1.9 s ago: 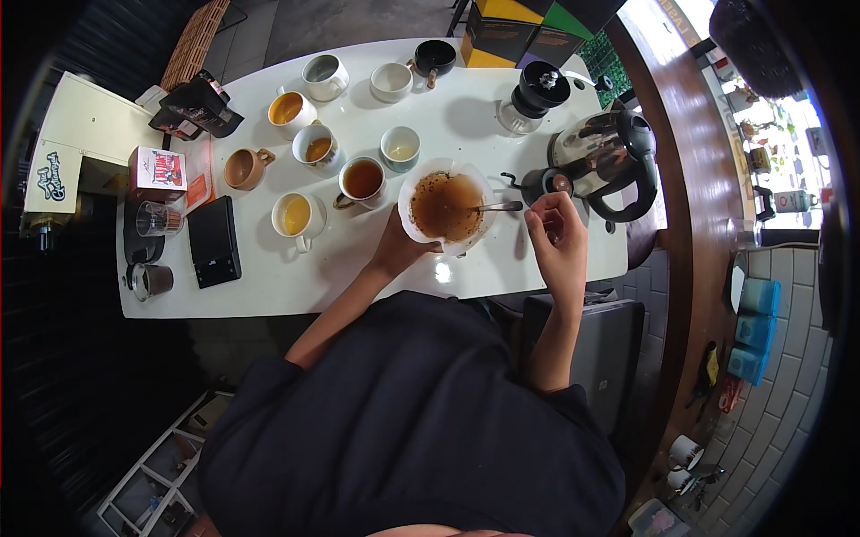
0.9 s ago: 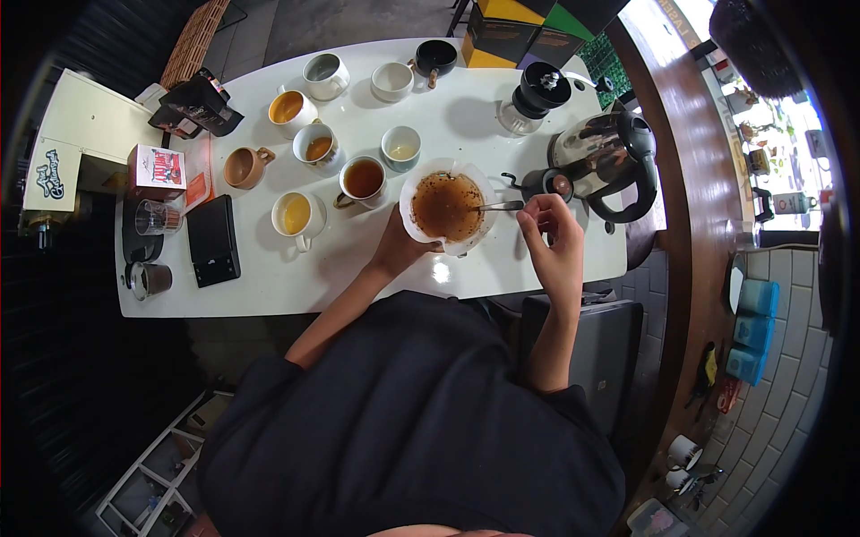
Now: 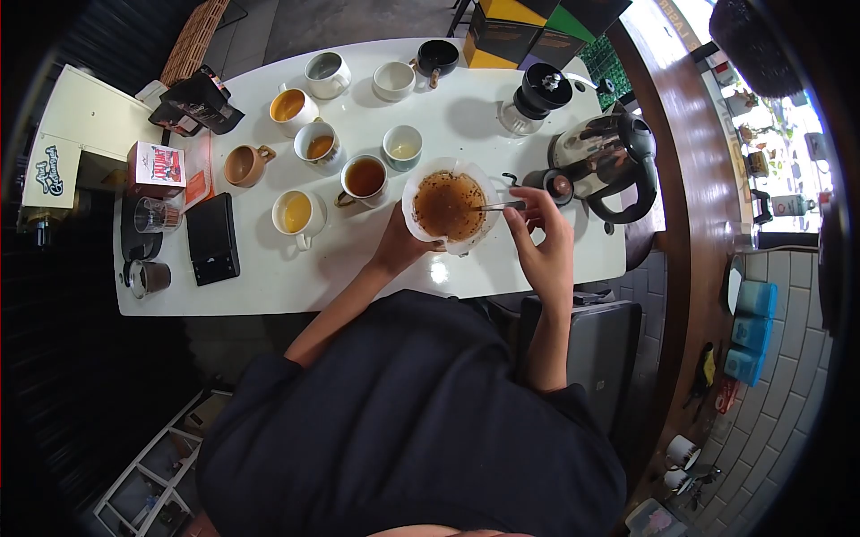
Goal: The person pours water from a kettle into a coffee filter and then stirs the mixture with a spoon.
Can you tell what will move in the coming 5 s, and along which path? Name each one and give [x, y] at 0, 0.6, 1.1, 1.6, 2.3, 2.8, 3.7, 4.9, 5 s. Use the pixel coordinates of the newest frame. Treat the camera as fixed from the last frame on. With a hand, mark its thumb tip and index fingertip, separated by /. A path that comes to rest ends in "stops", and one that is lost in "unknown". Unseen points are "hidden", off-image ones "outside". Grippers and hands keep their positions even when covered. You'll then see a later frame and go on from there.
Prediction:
metal spoon: [493, 207] [472, 203] [469, 213] [473, 214] [466, 215] [476, 215] [458, 227] [442, 236] [442, 236]
right hand: [510, 211]/[514, 195] [489, 209]/[494, 190] [477, 214]/[477, 207] [493, 211]/[488, 207] [505, 215]/[498, 209] [499, 228]/[487, 213] [473, 243]/[464, 234] [465, 254]/[460, 245] [469, 250]/[463, 241]

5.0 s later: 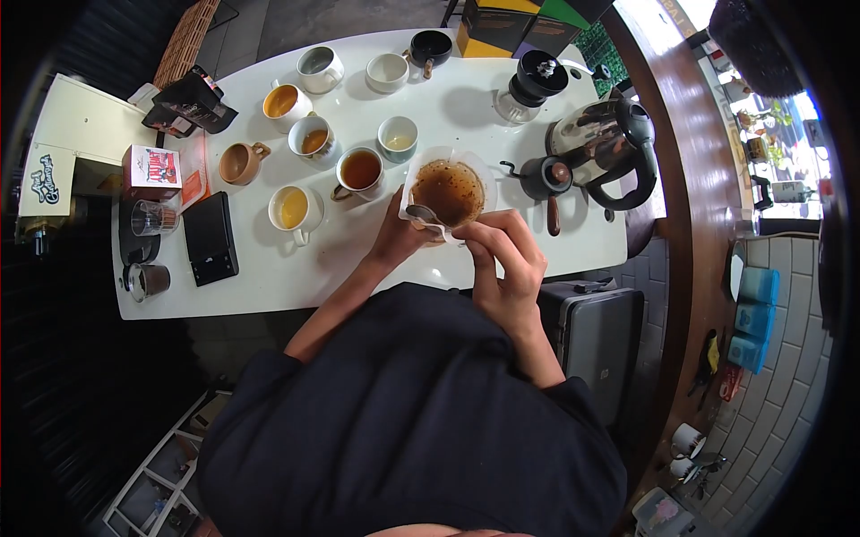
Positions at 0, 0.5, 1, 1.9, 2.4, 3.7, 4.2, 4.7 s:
metal spoon: [439, 226] [472, 199] [464, 209] [469, 214] [473, 209] [476, 197] [457, 220] [465, 222]
right hand: [467, 239]/[461, 230] [495, 218]/[488, 206] [475, 219]/[469, 208] [495, 215]/[487, 210] [514, 210]/[506, 207] [494, 218]/[491, 208] [474, 228]/[468, 219] [488, 229]/[484, 221]

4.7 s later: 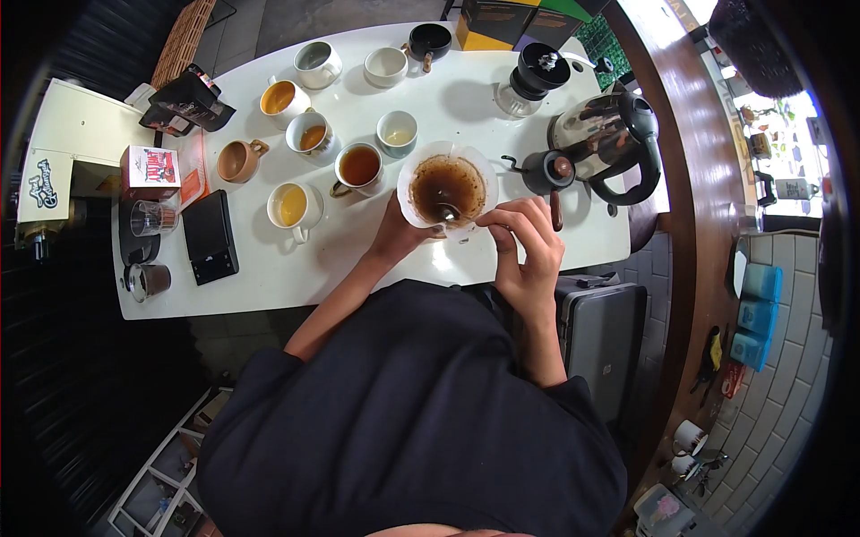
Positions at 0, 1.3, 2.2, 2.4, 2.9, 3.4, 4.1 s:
metal spoon: [465, 219] [474, 192] [454, 200] [453, 204] [454, 205] [457, 217] [467, 197]
right hand: [489, 226]/[485, 219] [491, 214]/[490, 202] [471, 219]/[463, 210] [469, 220]/[462, 212] [475, 222]/[470, 214] [480, 228]/[477, 222] [495, 219]/[488, 209]

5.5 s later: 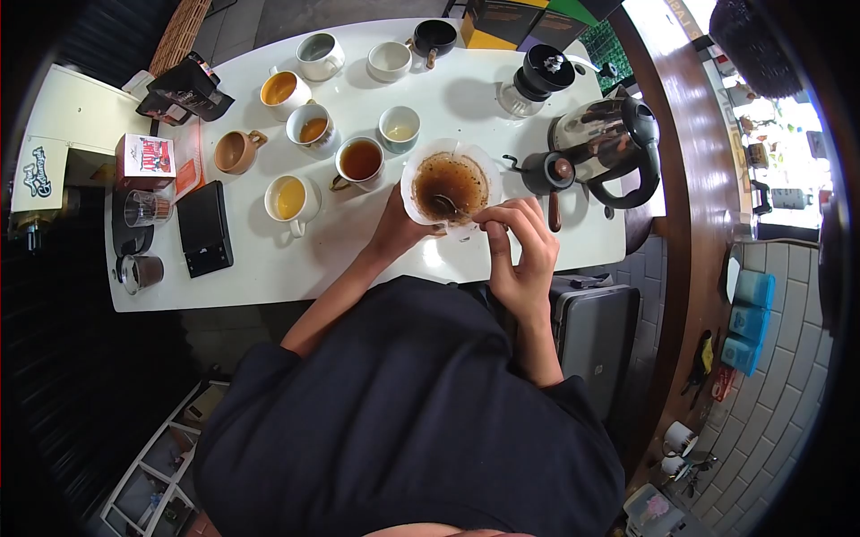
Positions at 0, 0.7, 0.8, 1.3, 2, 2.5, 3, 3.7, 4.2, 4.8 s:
metal spoon: [461, 215] [469, 197] [470, 194] [463, 211] [459, 216] [463, 218] [462, 222] [462, 196] [455, 213] [477, 199]
right hand: [487, 223]/[481, 217] [489, 224]/[485, 212] [486, 220]/[482, 208] [475, 216]/[472, 209] [478, 228]/[475, 219] [484, 231]/[479, 223] [488, 235]/[486, 228] [477, 212]/[473, 203] [477, 230]/[473, 222] [509, 189]/[502, 191]

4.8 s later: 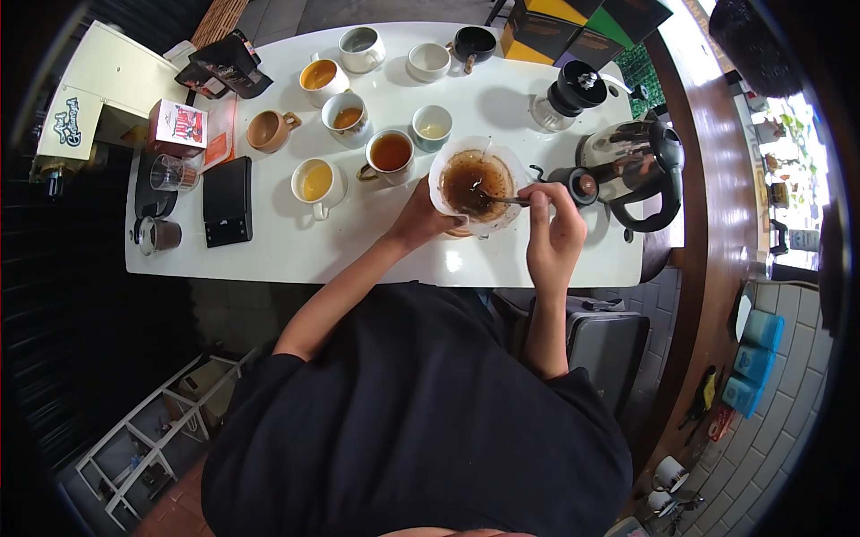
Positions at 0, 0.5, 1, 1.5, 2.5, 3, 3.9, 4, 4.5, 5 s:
metal spoon: [500, 199] [501, 197] [497, 195] [513, 184] [487, 196] [488, 204] [506, 217] stops
right hand: [532, 193]/[526, 194] [541, 177]/[529, 182] [549, 169]/[531, 174] [564, 175]/[551, 177] [509, 206]/[513, 190] [513, 220]/[510, 203] [561, 237]/[572, 232] [561, 234]/[573, 230] [651, 271]/[671, 251] unknown

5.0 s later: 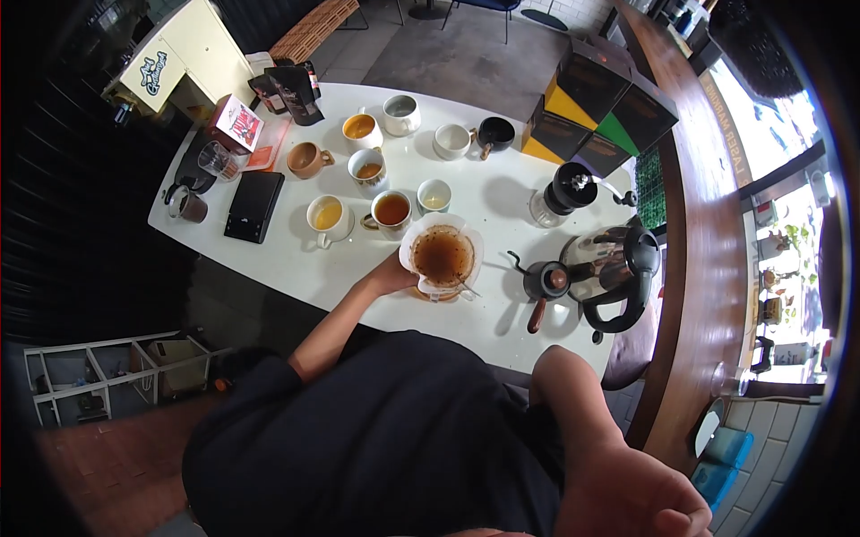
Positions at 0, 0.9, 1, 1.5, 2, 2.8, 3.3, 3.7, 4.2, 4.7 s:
metal spoon: [464, 283] [464, 283] [464, 283] [464, 283] [468, 282] [469, 278] [469, 274] stops

